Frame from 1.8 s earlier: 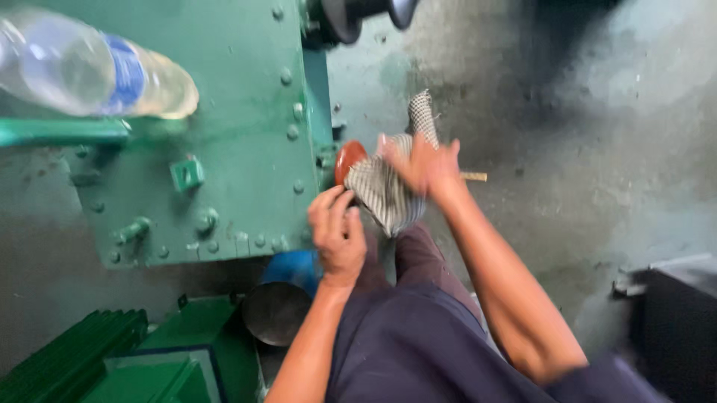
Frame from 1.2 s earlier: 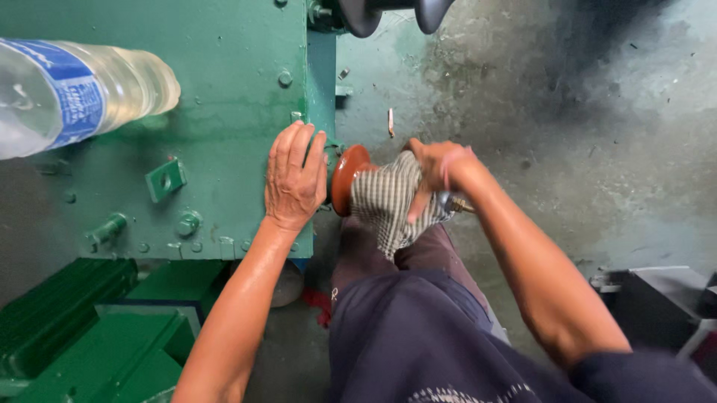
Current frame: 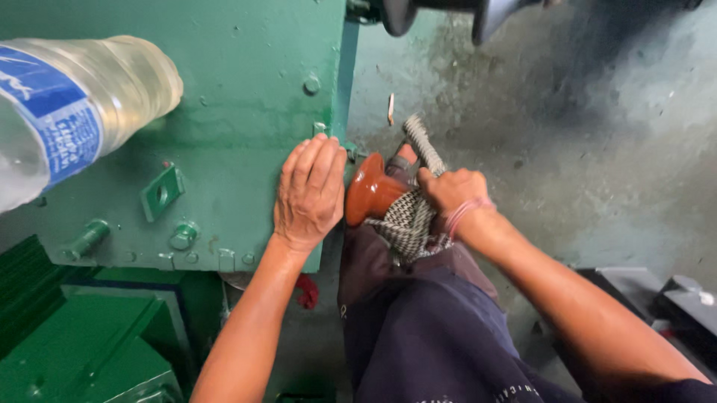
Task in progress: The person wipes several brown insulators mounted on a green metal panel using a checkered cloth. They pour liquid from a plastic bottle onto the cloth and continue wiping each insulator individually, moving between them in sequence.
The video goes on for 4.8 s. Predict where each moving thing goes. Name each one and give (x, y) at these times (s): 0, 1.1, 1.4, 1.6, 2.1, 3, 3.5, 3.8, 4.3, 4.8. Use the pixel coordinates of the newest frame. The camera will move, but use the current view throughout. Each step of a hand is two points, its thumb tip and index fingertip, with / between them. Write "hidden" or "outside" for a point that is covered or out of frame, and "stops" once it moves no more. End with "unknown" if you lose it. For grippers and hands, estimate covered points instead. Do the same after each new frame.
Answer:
checkered cloth: (410, 218) (407, 203) (419, 201) (445, 189) (415, 231) (398, 217) (440, 251) (427, 182) (421, 206) (426, 179)
left hand: (336, 169)/(340, 147) (337, 163)/(339, 142) (336, 154)/(337, 133) (331, 149)/(334, 130) (324, 148)/(328, 131) (330, 150)/(333, 132) (323, 154)/(328, 138) (330, 155)/(333, 138) (336, 153)/(338, 135) (322, 167)/(326, 151)
right hand: (447, 224)/(441, 186) (440, 228)/(438, 197) (433, 201)/(440, 172) (408, 221)/(424, 200) (399, 234)/(405, 210) (412, 149)/(444, 148) (418, 249)/(438, 235) (440, 189)/(443, 164) (429, 212)/(443, 185) (447, 185)/(417, 171)

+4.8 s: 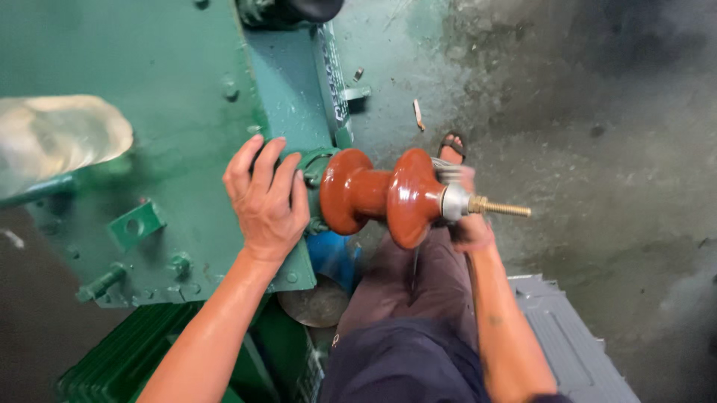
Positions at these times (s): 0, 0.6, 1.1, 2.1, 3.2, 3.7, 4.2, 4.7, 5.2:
checkered cloth: (447, 171) (423, 124) (437, 158) (386, 136) (424, 171) (448, 159) (413, 269) (457, 99) (366, 148)
left hand: (296, 176)/(294, 159) (293, 193)/(294, 174) (297, 202)/(298, 182) (297, 178)/(295, 160) (307, 156)/(303, 139) (301, 162)/(301, 148) (297, 170)/(297, 155) (296, 175)/(296, 160) (303, 177)/(299, 159)
right hand: (470, 171)/(438, 166) (413, 220)/(405, 186) (402, 190)/(394, 179) (374, 195)/(381, 186) (388, 198)/(442, 131) (408, 241)/(431, 206) (467, 159)/(439, 151) (436, 155)/(441, 138) (363, 155)/(375, 148)

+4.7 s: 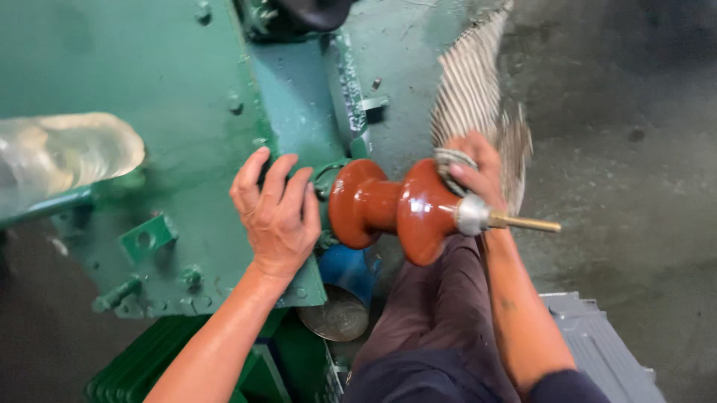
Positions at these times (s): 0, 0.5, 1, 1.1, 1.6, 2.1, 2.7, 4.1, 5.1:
checkered cloth: (476, 106) (381, 159) (366, 252) (361, 254) (409, 159) (413, 238) (444, 235) (430, 177) (400, 254)
left hand: (307, 188)/(307, 173) (314, 189)/(310, 172) (314, 176)/(311, 162) (314, 172)/(310, 159) (320, 166)/(315, 156) (316, 162)/(312, 153) (309, 170)/(310, 160) (310, 203)/(310, 183) (313, 188)/(311, 172)
right hand: (455, 166)/(460, 147) (379, 166)/(390, 159) (395, 218)/(397, 220) (382, 226)/(387, 231) (409, 130)/(436, 135) (394, 133)/(421, 127) (498, 218)/(503, 200) (396, 171)/(401, 179) (426, 201)/(409, 201)

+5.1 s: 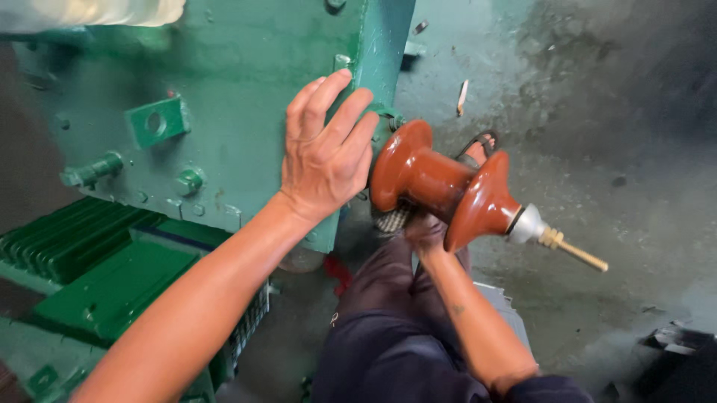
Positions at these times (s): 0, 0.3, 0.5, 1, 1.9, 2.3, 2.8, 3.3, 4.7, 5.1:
checkered cloth: (392, 219) (375, 219) (377, 223) (437, 193) (503, 160) (506, 164) (432, 239) (487, 300) (550, 265) outside
left hand: (364, 133)/(370, 115) (375, 120)/(379, 104) (384, 109)/(387, 92) (404, 98)/(399, 84) (359, 286)/(361, 272) (381, 263)/(386, 249) (435, 267)/(438, 242) (499, 285)/(490, 264) (602, 286)/(592, 262) (595, 286)/(601, 263)
right hand: (439, 178)/(421, 172) (418, 191)/(397, 182) (406, 196)/(428, 170) (437, 79)/(462, 83) (515, 174)/(548, 101) (504, 158)/(530, 95) (436, 303)/(457, 259) (483, 345)/(515, 301) (624, 276)/(624, 241) outside

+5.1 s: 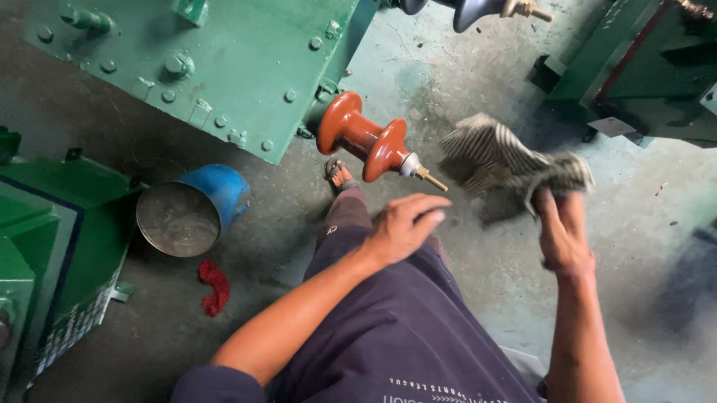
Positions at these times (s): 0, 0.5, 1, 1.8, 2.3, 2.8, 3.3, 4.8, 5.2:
checkered cloth: (510, 166) (418, 153) (423, 138) (378, 146) (369, 125) (401, 236) (497, 150) (378, 87) (361, 79)
left hand: (439, 214)/(443, 202) (342, 217)/(347, 212) (344, 185)/(346, 177) (337, 135)/(330, 121) (334, 137)/(321, 121) (392, 233)/(386, 219) (446, 166)/(453, 146) (394, 103)/(387, 69) (324, 103)/(331, 77)
right hand: (537, 190)/(535, 175) (399, 168)/(405, 153) (402, 175)/(387, 167) (377, 193)/(365, 163) (348, 210)/(340, 195) (412, 259)/(406, 236) (528, 150)/(519, 133) outside outside

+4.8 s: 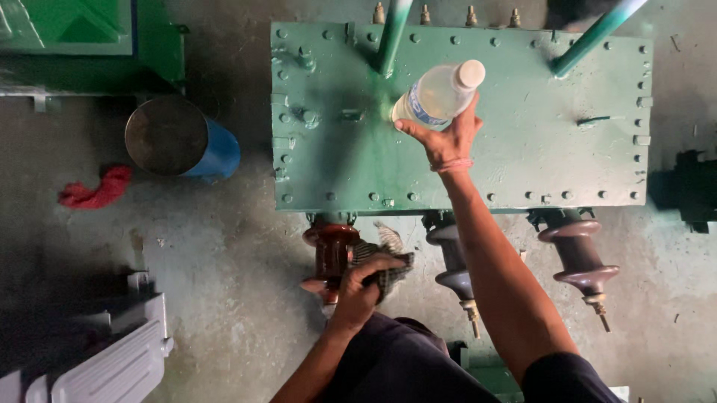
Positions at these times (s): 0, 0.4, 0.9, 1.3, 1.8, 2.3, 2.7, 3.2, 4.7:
checkered cloth: (383, 263) (381, 249) (471, 292) (533, 346) (543, 369) (704, 388) (659, 354) (530, 259) (546, 217)
clear plastic bottle with blue label: (435, 97) (480, 194) (536, 328) (561, 372) (609, 400) outside (672, 396) (689, 351) (693, 331)
white bottle cap: (470, 74) (536, 197) (534, 303) (562, 331) outside (649, 289) (602, 227) (557, 169) (658, 167)
left hand: (380, 281)/(398, 263) (351, 233)/(371, 228) (539, 319)/(551, 295) outside outside outside outside (577, 178)/(587, 156) (529, 166)/(515, 162)
right hand: (395, 125)/(457, 81) (459, 211)/(490, 176) (512, 313)/(530, 275) (561, 392)/(546, 348) (610, 384)/(625, 343) (620, 357)/(654, 329) (645, 348)/(679, 325) (642, 354)/(673, 323) (652, 338)/(679, 309)

